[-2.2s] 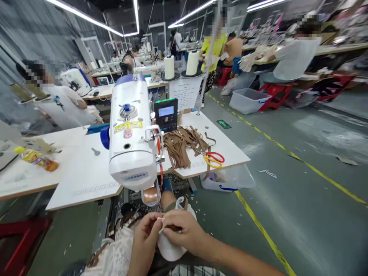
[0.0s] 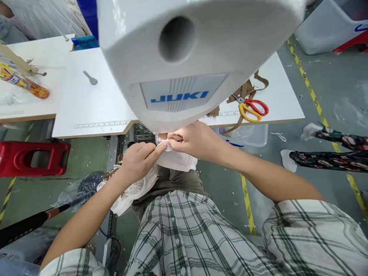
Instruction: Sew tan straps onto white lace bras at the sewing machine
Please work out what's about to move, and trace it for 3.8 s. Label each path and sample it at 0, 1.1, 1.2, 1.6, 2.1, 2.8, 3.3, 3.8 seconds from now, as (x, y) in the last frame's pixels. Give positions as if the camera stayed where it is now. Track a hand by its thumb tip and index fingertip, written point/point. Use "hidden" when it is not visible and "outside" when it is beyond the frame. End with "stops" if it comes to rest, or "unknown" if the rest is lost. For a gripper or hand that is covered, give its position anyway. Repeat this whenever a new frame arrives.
white lace bra: (174, 159) (182, 151) (181, 149) (182, 146) (186, 147) (185, 144) (175, 145) (160, 204)
tan strap: (176, 138) (192, 140) hidden hidden hidden hidden hidden hidden
left hand: (153, 151)/(165, 145) (164, 149)/(169, 139) (164, 148)/(167, 139) (161, 146)/(167, 137) (163, 147)/(167, 136) (166, 144)/(169, 137) (158, 146)/(155, 143) (123, 173)/(134, 173)
right hand: (173, 141)/(186, 143) (179, 139)/(174, 129) unknown

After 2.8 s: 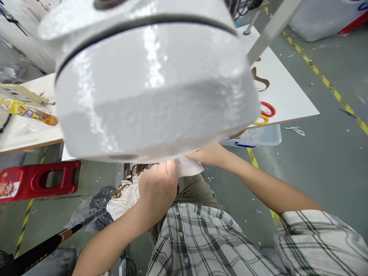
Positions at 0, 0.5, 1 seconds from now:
white lace bra: (187, 166) (177, 167) (165, 243)
left hand: (167, 167)/(170, 159) (159, 170)/(156, 165) (123, 212)/(136, 203)
right hand: (180, 149)/(169, 138) (181, 156)/(178, 146) (147, 254)/(142, 219)

